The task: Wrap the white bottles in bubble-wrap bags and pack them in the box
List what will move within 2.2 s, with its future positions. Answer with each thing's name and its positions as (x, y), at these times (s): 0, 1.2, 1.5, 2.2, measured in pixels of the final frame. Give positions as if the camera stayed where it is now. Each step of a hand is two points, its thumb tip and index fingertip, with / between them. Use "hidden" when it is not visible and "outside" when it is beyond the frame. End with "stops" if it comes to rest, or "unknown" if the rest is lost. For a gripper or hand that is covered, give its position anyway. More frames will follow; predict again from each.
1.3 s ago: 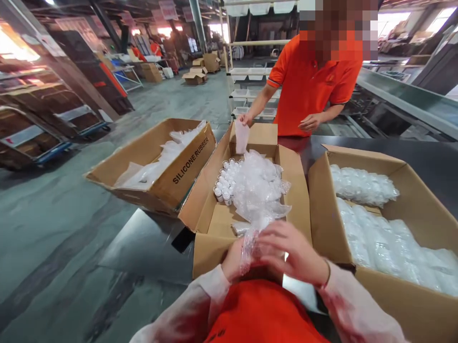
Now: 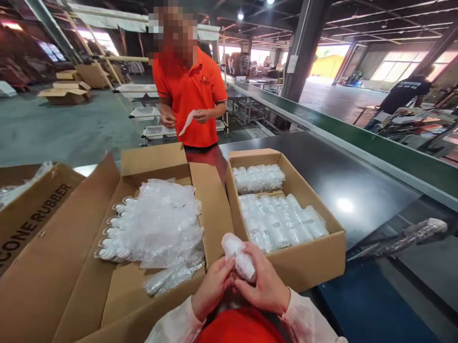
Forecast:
clear bubble-wrap bag: hidden (182, 236) (147, 265) (140, 275)
left hand: (236, 257)/(243, 261) (186, 244)/(181, 240) (129, 245)/(137, 248) (134, 262)/(141, 267)
right hand: (244, 272)/(244, 251) (198, 264)/(199, 257) (159, 251)/(159, 246) (134, 300)/(152, 274)

